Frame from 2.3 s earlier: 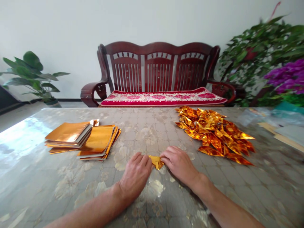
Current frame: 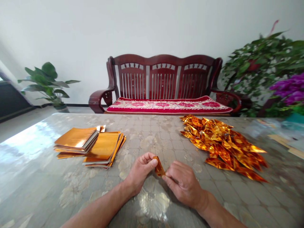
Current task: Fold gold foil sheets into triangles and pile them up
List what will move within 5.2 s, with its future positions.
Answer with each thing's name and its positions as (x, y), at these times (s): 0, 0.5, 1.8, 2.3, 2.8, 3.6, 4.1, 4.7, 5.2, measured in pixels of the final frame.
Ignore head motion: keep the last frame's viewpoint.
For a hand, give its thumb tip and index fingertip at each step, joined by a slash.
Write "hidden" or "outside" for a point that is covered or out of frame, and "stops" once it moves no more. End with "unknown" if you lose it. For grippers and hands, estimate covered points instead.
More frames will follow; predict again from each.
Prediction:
folded gold foil sheet: (159, 168) (153, 182) (165, 164) (163, 162) (163, 162) (163, 164) (164, 163) (164, 170) (164, 170)
left hand: (159, 160)/(156, 162) (165, 169)/(168, 169) (158, 162)/(162, 162) (161, 166)/(161, 160) (159, 164)/(160, 161) (162, 167)/(166, 154) (163, 167)/(167, 160) (166, 167)/(171, 162) (167, 170)/(172, 161)
right hand: (165, 175)/(169, 183) (165, 169)/(161, 163) (173, 157)/(174, 160) (171, 156)/(172, 160) (170, 157)/(170, 160) (168, 161)/(169, 165) (170, 161)/(169, 164) (168, 162)/(168, 165) (169, 163)/(169, 166)

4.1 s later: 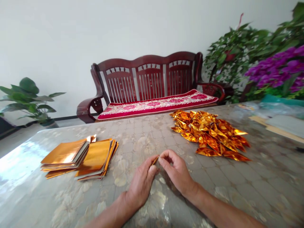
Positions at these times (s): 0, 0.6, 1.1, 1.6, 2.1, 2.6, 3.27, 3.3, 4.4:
folded gold foil sheet: (155, 161) (155, 168) (156, 169) (155, 175) (159, 171) (158, 165) (156, 166) (156, 166) (153, 158)
left hand: (155, 165)/(159, 157) (156, 165)/(162, 159) (158, 168)/(163, 158) (153, 165)/(156, 174) (155, 163)/(156, 174) (157, 168)/(159, 174) (148, 167)/(155, 161) (147, 167)/(155, 163) (150, 166)/(153, 168)
right hand: (160, 158)/(160, 161) (158, 160)/(159, 162) (159, 160)/(160, 164) (160, 160)/(159, 164) (161, 158)/(161, 159) (156, 162)/(155, 158) (158, 166)/(158, 168) (157, 166)/(157, 169) (154, 165)/(154, 167)

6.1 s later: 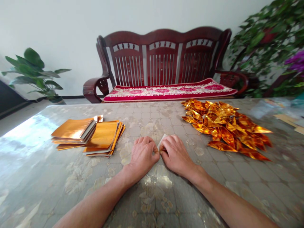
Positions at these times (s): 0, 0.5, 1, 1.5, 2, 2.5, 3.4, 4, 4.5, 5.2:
left hand: (155, 151)/(155, 152) (157, 152)/(159, 152) (158, 155)/(158, 157) (157, 156)/(158, 157) (159, 157)/(160, 156) (159, 158)/(159, 156) (157, 160)/(161, 155) (150, 153)/(160, 153) (152, 153)/(161, 150) (153, 154)/(160, 151)
right hand: (164, 150)/(162, 150) (164, 148)/(163, 145) (171, 149)/(167, 144) (167, 147)/(169, 148) (167, 145)/(170, 149) (167, 145)/(170, 148) (167, 144)/(170, 147) (163, 147)/(169, 147) (164, 146)/(169, 147) (165, 145)/(168, 145)

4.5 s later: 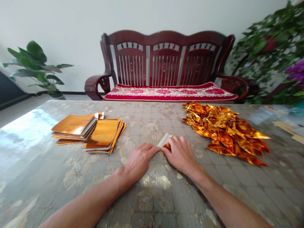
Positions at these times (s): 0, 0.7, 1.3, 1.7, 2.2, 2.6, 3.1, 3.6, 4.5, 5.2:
left hand: (151, 153)/(161, 150) (153, 154)/(160, 151) (162, 157)/(167, 152) (161, 157)/(167, 153) (162, 155)/(170, 148) (162, 155)/(168, 152) (163, 156)/(169, 150) (161, 155)/(168, 149) (159, 152)/(162, 154) (156, 145)/(153, 140)
right hand: (163, 147)/(169, 148) (165, 145)/(168, 146) (171, 145)/(170, 144) (180, 140)/(178, 137) (173, 142)/(176, 135) (172, 141)/(175, 140) (170, 142)/(168, 141) (170, 143)/(165, 144) (167, 146)/(163, 147) (168, 146)/(163, 138)

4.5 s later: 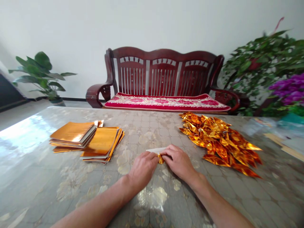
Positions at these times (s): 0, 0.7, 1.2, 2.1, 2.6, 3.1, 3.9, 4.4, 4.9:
left hand: (157, 162)/(159, 163) (153, 154)/(150, 149) (151, 152)/(148, 151) (152, 152)/(149, 150) (148, 150)/(147, 150) (149, 151)/(148, 148) (149, 152)/(150, 154) (156, 155)/(152, 153) (156, 155)/(152, 153)
right hand: (165, 155)/(160, 156) (166, 155)/(160, 147) (165, 154)/(161, 149) (158, 157)/(155, 153) (158, 157)/(154, 157) (161, 155)/(154, 156) (162, 154)/(158, 150) (162, 153)/(159, 152) (159, 157)/(159, 154)

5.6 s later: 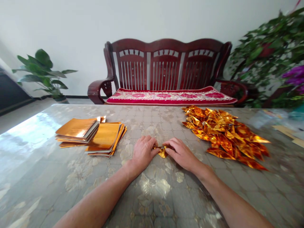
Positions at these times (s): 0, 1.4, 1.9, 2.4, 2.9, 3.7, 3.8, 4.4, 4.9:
folded gold foil sheet: (162, 151) (162, 154) (162, 158) (164, 151) (165, 152) (168, 153) (167, 153) (168, 156) (168, 160)
left hand: (159, 149)/(156, 147) (157, 151)/(155, 153) (157, 154)/(153, 152) (159, 150)/(158, 144) (160, 149)/(158, 151) (164, 150)/(164, 153) (163, 150)/(164, 153) (164, 151)/(164, 156) (165, 155)/(167, 158)
right hand: (166, 149)/(162, 146) (166, 151)/(167, 151) (167, 154)/(168, 156) (166, 151)/(169, 153) (170, 151)/(168, 152) (174, 154)/(170, 154) (174, 155)/(170, 154) (172, 156)/(170, 158) (171, 156)/(170, 161)

